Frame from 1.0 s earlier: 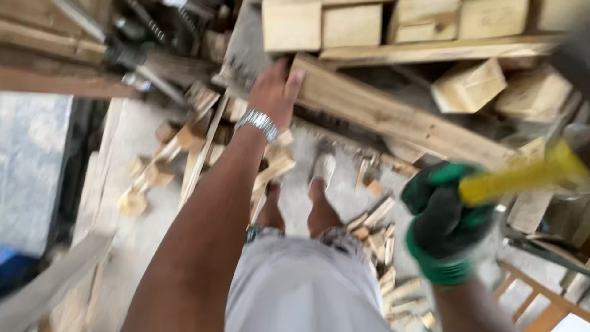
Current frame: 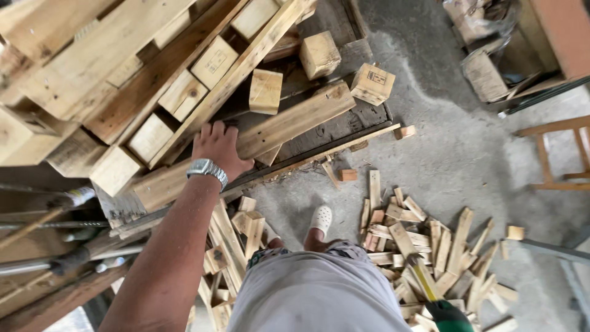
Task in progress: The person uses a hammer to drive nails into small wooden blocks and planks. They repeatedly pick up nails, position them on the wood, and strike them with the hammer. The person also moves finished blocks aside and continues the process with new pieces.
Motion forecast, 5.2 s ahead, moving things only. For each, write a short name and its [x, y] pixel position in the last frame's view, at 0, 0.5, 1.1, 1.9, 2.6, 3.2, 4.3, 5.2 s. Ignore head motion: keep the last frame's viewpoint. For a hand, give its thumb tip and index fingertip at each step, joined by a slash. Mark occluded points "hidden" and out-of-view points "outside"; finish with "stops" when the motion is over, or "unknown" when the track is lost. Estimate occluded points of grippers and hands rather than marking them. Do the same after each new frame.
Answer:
yellow-handled claw hammer: [422, 277] [422, 294] [421, 286] [400, 314] [402, 311] [404, 319] [425, 284] [326, 183]
long wooden plank: [251, 143] [261, 148] [276, 153] [276, 154] stops
left hand: [252, 164]/[232, 133] [259, 172]/[236, 134] [258, 179]/[247, 139] [278, 175]/[266, 129] [271, 174]/[256, 135] [240, 138]/[225, 123] [246, 289]/[250, 283] [281, 149]/[283, 149]
right hand: [418, 294]/[424, 298] [419, 294]/[420, 294] [413, 293]/[414, 295] [401, 322]/[401, 325] [402, 326]/[401, 329] [405, 331]/outside [428, 297]/[427, 299] [332, 209]/[325, 208]

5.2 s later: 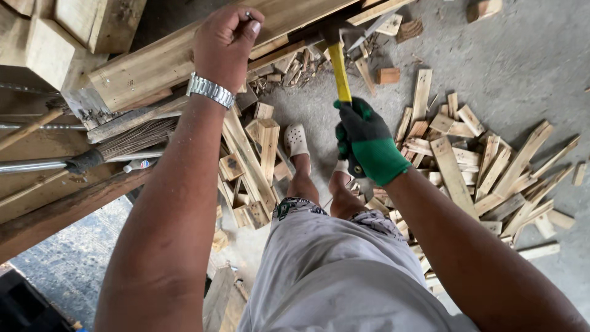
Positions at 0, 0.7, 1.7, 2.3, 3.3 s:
yellow-handled claw hammer: [339, 72] [348, 78] [338, 48] [341, 72] [383, 78]
small metal nail: [249, 16] [268, 25] [276, 24] hidden [277, 28]
left hand: [262, 11]/[265, 10] [269, 28]/[274, 25] [273, 25]/[276, 24] [275, 28]/[273, 25] [276, 58]/outside
right hand: [344, 110]/[336, 109] [350, 120]/[344, 119] [340, 95]/[346, 72] [351, 121]/[358, 103] [383, 129]/[390, 114]

